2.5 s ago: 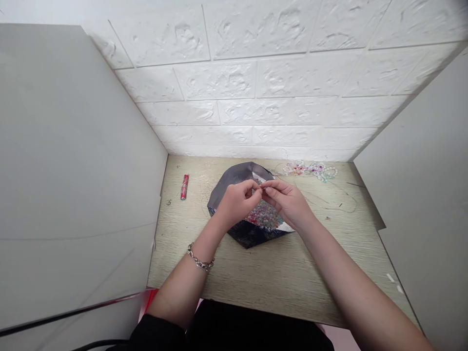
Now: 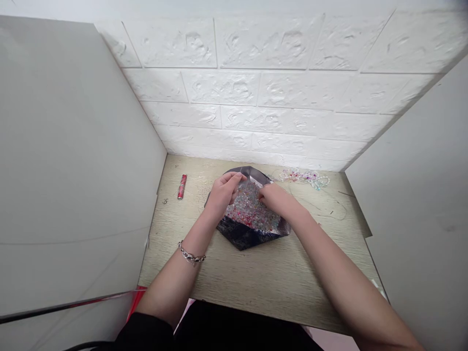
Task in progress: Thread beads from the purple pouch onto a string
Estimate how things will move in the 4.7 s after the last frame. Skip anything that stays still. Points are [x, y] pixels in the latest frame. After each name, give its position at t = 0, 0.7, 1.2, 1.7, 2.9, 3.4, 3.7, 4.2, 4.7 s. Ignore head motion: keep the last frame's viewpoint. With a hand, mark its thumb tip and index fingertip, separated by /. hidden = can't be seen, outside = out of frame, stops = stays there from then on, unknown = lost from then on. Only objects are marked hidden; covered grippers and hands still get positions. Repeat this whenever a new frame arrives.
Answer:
thin clear beading string: [243, 176] [243, 179] [246, 181] [250, 184] [261, 196] stops
left hand: [243, 174]/[245, 181] [244, 177]/[246, 183] [245, 179]/[248, 186] [250, 184]/[254, 189] [260, 199]/[264, 208] [260, 199]/[264, 208] [260, 199]/[260, 210] [259, 199]/[259, 211] [262, 198]/[263, 208]
right hand: [263, 199]/[262, 203] [265, 199]/[260, 203] [260, 200]/[261, 203] [261, 195]/[259, 198] [267, 193]/[264, 193] stops

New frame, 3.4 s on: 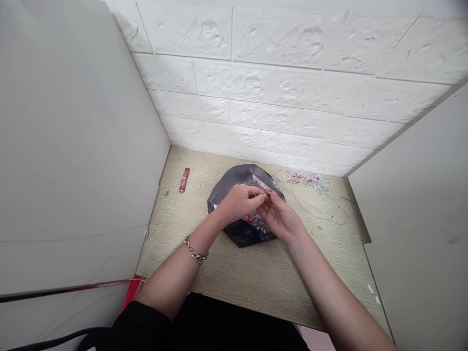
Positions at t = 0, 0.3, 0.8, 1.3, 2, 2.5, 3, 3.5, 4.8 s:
thin clear beading string: [265, 194] [264, 195] [265, 195] [266, 194] [255, 181] [257, 177] [250, 174] [253, 180] [268, 193]
small bead: [268, 193] [267, 193] [267, 193] [268, 193] [257, 180] hidden hidden hidden hidden
left hand: [265, 197]/[267, 206] [264, 197]/[263, 208] [263, 197]/[262, 209] [266, 196]/[266, 206] [257, 182]/[258, 191] [257, 179]/[256, 186] [250, 174]/[250, 180] [254, 180]/[254, 186] [267, 195]/[269, 202]
right hand: [270, 192]/[267, 191] [270, 193]/[267, 191] [269, 193]/[268, 191] [269, 194]/[266, 192] [262, 182]/[257, 186] [266, 177]/[261, 180] [268, 193]/[266, 197] [262, 192]/[261, 196] [273, 193]/[271, 190]

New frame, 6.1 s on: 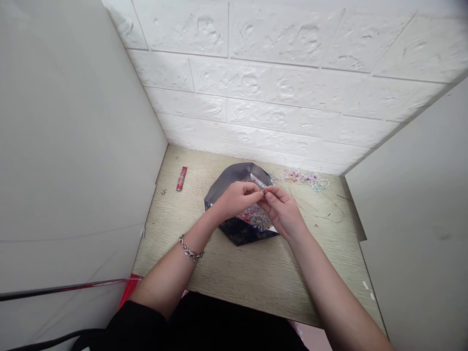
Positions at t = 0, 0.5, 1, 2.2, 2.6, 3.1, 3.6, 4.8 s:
thin clear beading string: [263, 192] [262, 193] [262, 193] [246, 170] [225, 161] [226, 162] [255, 179] [262, 190]
left hand: [263, 194]/[262, 203] [263, 194]/[262, 202] [264, 196]/[262, 205] [246, 168]/[248, 181] [221, 157]/[228, 164] [223, 159]/[229, 167] [255, 179]/[258, 185] [260, 193]/[252, 204]
right hand: [267, 194]/[268, 191] [267, 195]/[268, 191] [264, 197]/[263, 194] [251, 168]/[247, 169] [246, 186]/[242, 188] [241, 188]/[240, 191] [263, 181]/[261, 184] [269, 189]/[267, 188]

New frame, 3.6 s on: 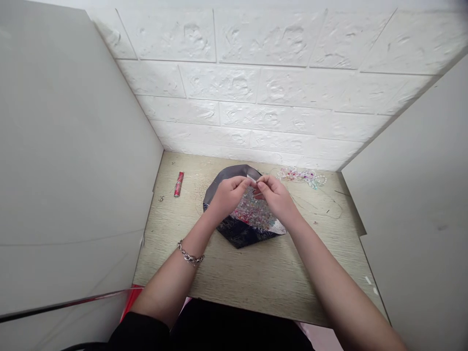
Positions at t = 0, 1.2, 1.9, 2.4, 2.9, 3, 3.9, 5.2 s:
thin clear beading string: [252, 181] [258, 192] [258, 191] [253, 182] [245, 175] [244, 175] [250, 181] [256, 190]
left hand: [250, 181]/[255, 187] [257, 195]/[249, 207] [259, 194]/[257, 207] [256, 185]/[259, 192] [245, 174]/[250, 182] [244, 174]/[249, 182] [250, 180]/[254, 188] [255, 191]/[255, 203]
right hand: [259, 182]/[258, 186] [265, 191]/[264, 189] [261, 194]/[258, 192] [258, 187]/[251, 186] [259, 189]/[251, 191] [263, 193]/[254, 196] [271, 200]/[266, 204] [266, 188]/[265, 185]

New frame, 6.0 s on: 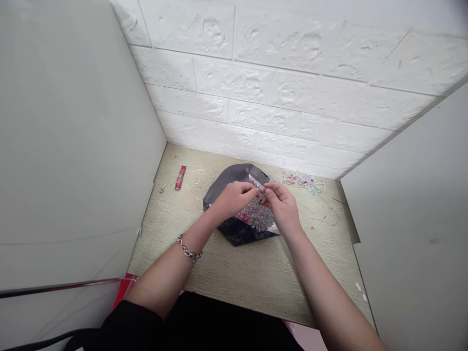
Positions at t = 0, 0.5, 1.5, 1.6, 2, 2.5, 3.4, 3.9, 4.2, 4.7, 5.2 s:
right hand: [266, 189]/[265, 187] [267, 189]/[264, 187] [267, 189]/[265, 187] [267, 190]/[264, 187] [267, 190]/[264, 187] [267, 190]/[265, 187] [266, 190]/[264, 188] [263, 194]/[258, 191] [261, 196]/[257, 191] [261, 196]/[259, 197] [263, 197]/[255, 198]

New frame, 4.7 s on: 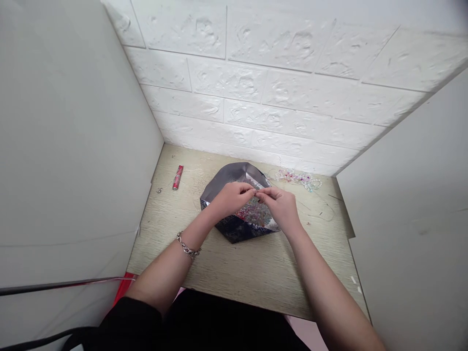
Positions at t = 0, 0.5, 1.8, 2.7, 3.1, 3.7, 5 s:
thin clear beading string: [255, 191] [255, 189] [246, 180] [255, 185] [255, 186] [256, 187] [259, 165]
left hand: [255, 191]/[256, 200] [255, 189]/[248, 203] [248, 181]/[245, 186] [256, 186]/[255, 192] [256, 187]/[255, 192] [258, 188]/[255, 193] [244, 170]/[259, 184]
right hand: [257, 194]/[256, 195] [260, 195]/[252, 196] [247, 212]/[246, 214] [259, 191]/[260, 188] [258, 192]/[260, 190] [257, 193]/[258, 191] [261, 162]/[270, 176]

